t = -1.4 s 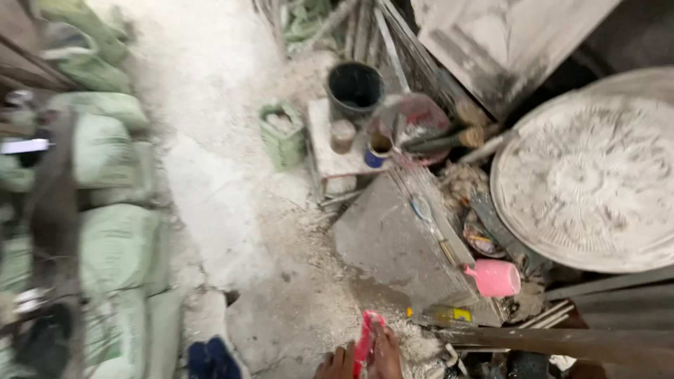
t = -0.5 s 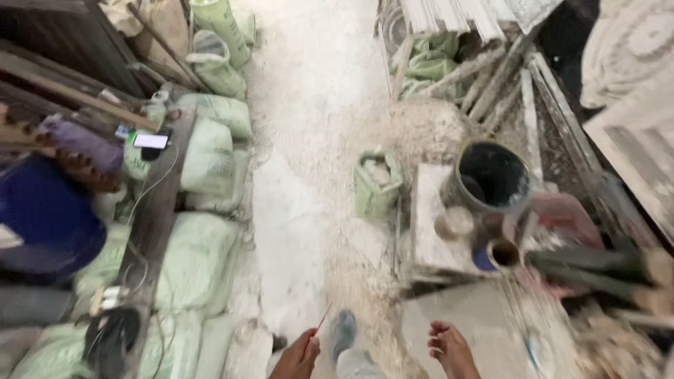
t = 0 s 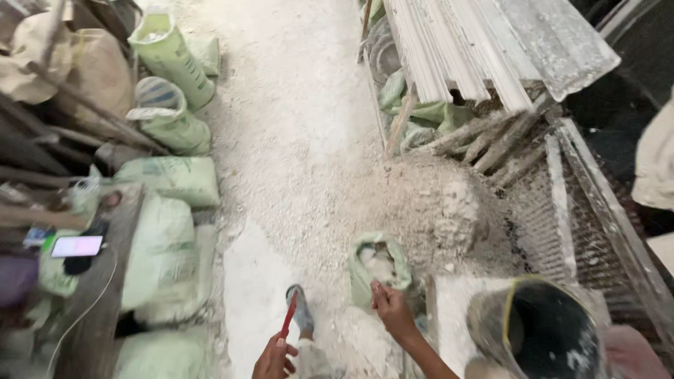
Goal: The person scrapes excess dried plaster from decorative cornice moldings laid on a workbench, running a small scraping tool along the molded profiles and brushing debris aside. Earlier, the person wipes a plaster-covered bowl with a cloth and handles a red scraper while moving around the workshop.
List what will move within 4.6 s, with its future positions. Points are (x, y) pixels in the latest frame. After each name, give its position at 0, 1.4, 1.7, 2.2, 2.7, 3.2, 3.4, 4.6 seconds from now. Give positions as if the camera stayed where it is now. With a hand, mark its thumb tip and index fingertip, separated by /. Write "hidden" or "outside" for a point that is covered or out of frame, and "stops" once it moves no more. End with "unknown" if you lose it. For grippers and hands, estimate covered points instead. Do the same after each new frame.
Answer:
red plastic scraper: (289, 316) (309, 30) outside outside outside outside outside hidden
left hand: (280, 336)/(285, 333) (302, 44)/(301, 44) outside outside outside outside outside outside
right hand: (377, 287)/(377, 306) (345, 52)/(345, 60) (343, 21)/(342, 27) outside outside outside outside outside

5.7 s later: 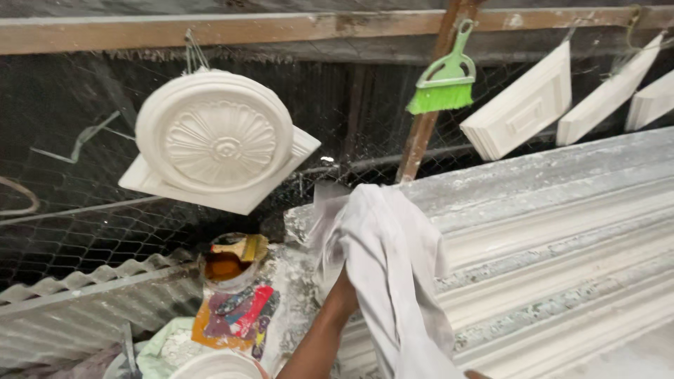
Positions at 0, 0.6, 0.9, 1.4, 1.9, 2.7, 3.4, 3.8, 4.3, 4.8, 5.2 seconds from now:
pale grey cloth: (388, 274) outside outside outside outside outside outside outside outside outside outside
left hand: (366, 247)/(376, 236) outside outside outside outside outside outside outside outside outside outside
right hand: (432, 362)/(418, 339) outside outside outside outside outside outside outside outside outside outside

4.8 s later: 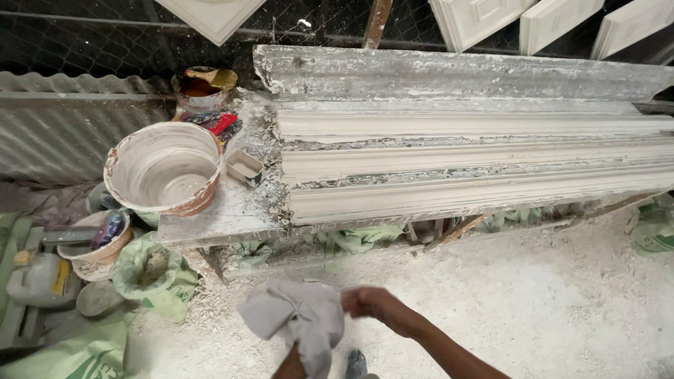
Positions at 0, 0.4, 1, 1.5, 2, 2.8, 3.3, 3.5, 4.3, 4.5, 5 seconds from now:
pale grey cloth: (298, 318) (317, 296) (340, 280) (352, 228) (267, 204) (185, 284) (148, 290) (156, 298) (210, 216) (184, 173) outside
left hand: (316, 313)/(329, 309) (338, 288)/(342, 281) (347, 273)/(358, 266) (342, 210)/(340, 200) (271, 261)/(263, 228) (214, 273)/(173, 261) (125, 333)/(100, 337) (153, 329)/(121, 319) (243, 206)/(238, 191) (251, 157)/(249, 145) outside
right hand: (353, 303)/(336, 307) (357, 306)/(337, 294) (332, 316)/(335, 284) (333, 236)/(325, 218) (261, 246)/(245, 231) (204, 274)/(187, 260) (161, 302)/(137, 288) (155, 300)/(128, 291) (228, 160)/(195, 137) (263, 147)/(234, 155) outside

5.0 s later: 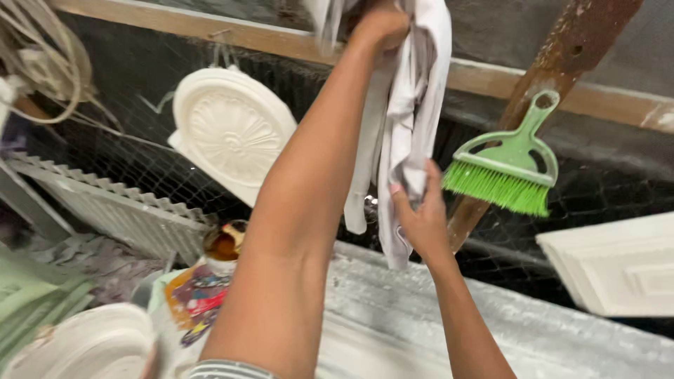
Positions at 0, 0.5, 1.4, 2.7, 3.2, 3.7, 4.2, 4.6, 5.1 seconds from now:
pale grey cloth: (405, 116) (402, 133) hidden hidden (327, 202) stops
plaster-coated orange bowl: (84, 347) (84, 347) (84, 347) (73, 367) (78, 361) (74, 364) (89, 364) (62, 329) (139, 275)
small rectangular scoop container: (216, 369) (216, 369) (216, 369) (216, 369) (217, 374) outside (115, 358) (56, 331) (141, 292)
left hand: (415, 30)/(412, 21) (392, 55)/(384, 48) outside outside outside outside outside (13, 366)/outside (123, 306)/(132, 317)
right hand: (393, 185)/(425, 153) (352, 279)/(355, 251) outside outside outside outside outside/(124, 378) (58, 356)/(65, 340) outside/(226, 372)

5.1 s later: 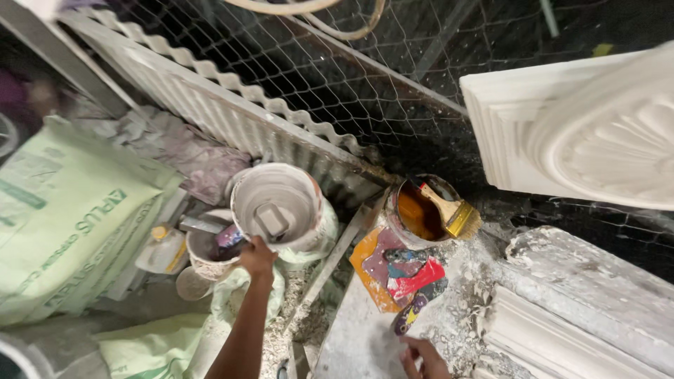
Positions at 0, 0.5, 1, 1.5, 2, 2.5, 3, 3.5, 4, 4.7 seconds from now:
plaster-coated orange bowl: (277, 207) (310, 215) (304, 211) stops
small rectangular scoop container: (271, 220) (305, 223) (300, 217) stops
putty knife with patterned handle: (418, 305) (418, 305) (422, 316) (383, 335) (326, 360) (324, 361) outside (315, 362) outside outside
left hand: (256, 235)/(266, 247) (297, 244)/(299, 245) (316, 286)/(307, 276) (347, 361)/(340, 325) (315, 350)/(299, 324) (327, 349)/(304, 331) outside/(315, 357) (326, 350)/(312, 330) outside/(337, 374) outside
right hand: (402, 352)/(403, 338) (395, 374)/(399, 353) (399, 328)/(411, 309) (412, 315)/(397, 310) (332, 340)/(334, 332) (329, 348)/(331, 333) (377, 368)/(377, 347) (339, 360)/(326, 344) outside outside

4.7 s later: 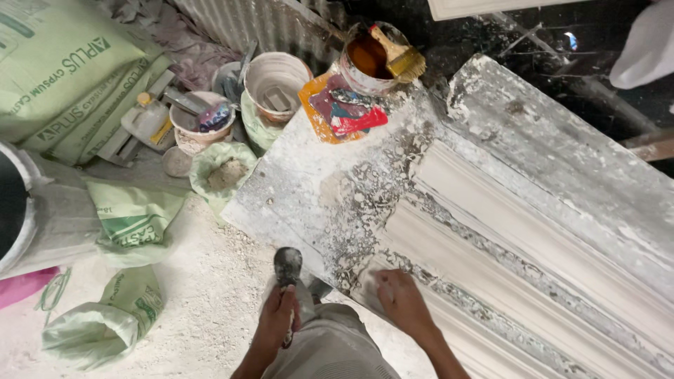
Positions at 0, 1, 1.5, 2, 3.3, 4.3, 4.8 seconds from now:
putty knife with patterned handle: (286, 282) (338, 290) (345, 288) (352, 286) (358, 271) (358, 275) (355, 268)
left hand: (292, 288)/(297, 300) (333, 314)/(337, 289) (334, 306)/(336, 291) (345, 304)/(343, 296) (350, 279)/(348, 278) (352, 288)/(349, 284) (345, 282)/(344, 272)
right hand: (379, 287)/(378, 274) (376, 267)/(373, 269) (377, 278)/(383, 279) (379, 281)/(382, 275) (376, 266)/(378, 261) (374, 272)/(378, 267) (373, 271)/(379, 273)

